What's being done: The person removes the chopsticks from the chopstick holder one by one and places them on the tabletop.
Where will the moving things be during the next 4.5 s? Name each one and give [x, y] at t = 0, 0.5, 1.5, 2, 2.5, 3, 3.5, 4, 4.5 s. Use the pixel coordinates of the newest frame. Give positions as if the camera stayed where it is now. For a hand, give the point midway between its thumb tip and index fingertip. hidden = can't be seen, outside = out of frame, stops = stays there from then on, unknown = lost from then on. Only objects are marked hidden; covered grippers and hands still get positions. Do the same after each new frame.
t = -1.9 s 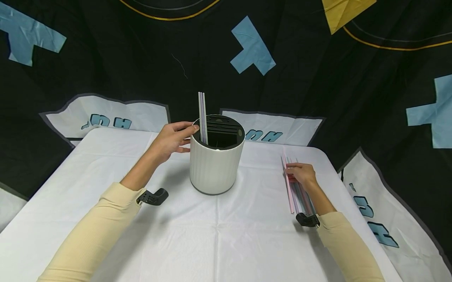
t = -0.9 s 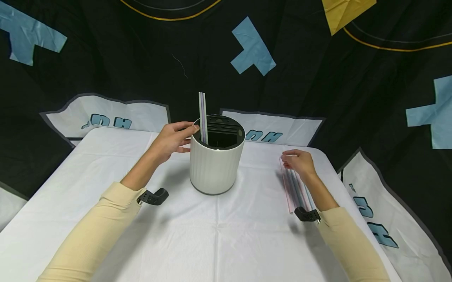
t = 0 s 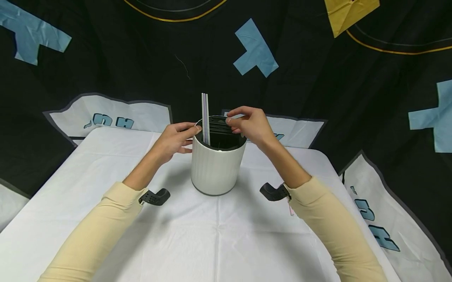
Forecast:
pale green chopstick: [208, 120] [208, 121] [226, 114] [262, 105] [279, 129] [283, 164] [282, 177] [282, 184] [283, 179]
right hand: [229, 119] [209, 124] [229, 112] [272, 91] [284, 114] [284, 148] [283, 163] [284, 168] [283, 170]

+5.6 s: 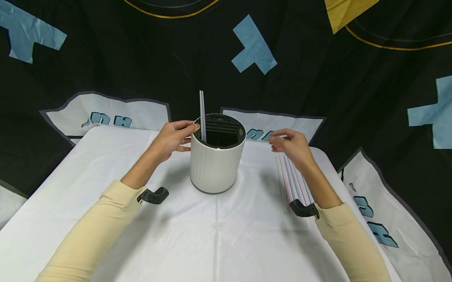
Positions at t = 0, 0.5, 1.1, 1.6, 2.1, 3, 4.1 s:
lavender chopstick: [204, 117] [204, 117] [204, 117] [221, 112] [264, 95] [281, 170] [282, 174]
right hand: [271, 136] [224, 123] [204, 126] [222, 113] [269, 83] [279, 154] [278, 168]

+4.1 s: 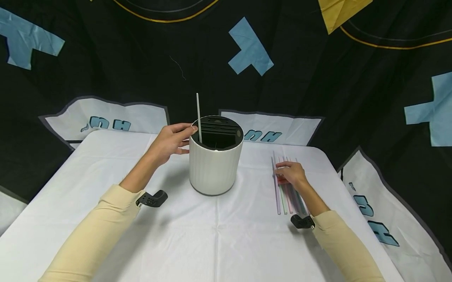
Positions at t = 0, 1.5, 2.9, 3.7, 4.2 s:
pale green chopstick: [199, 118] [199, 119] [269, 105] [271, 180] hidden
right hand: [277, 168] [203, 128] [275, 93] [272, 164] unknown

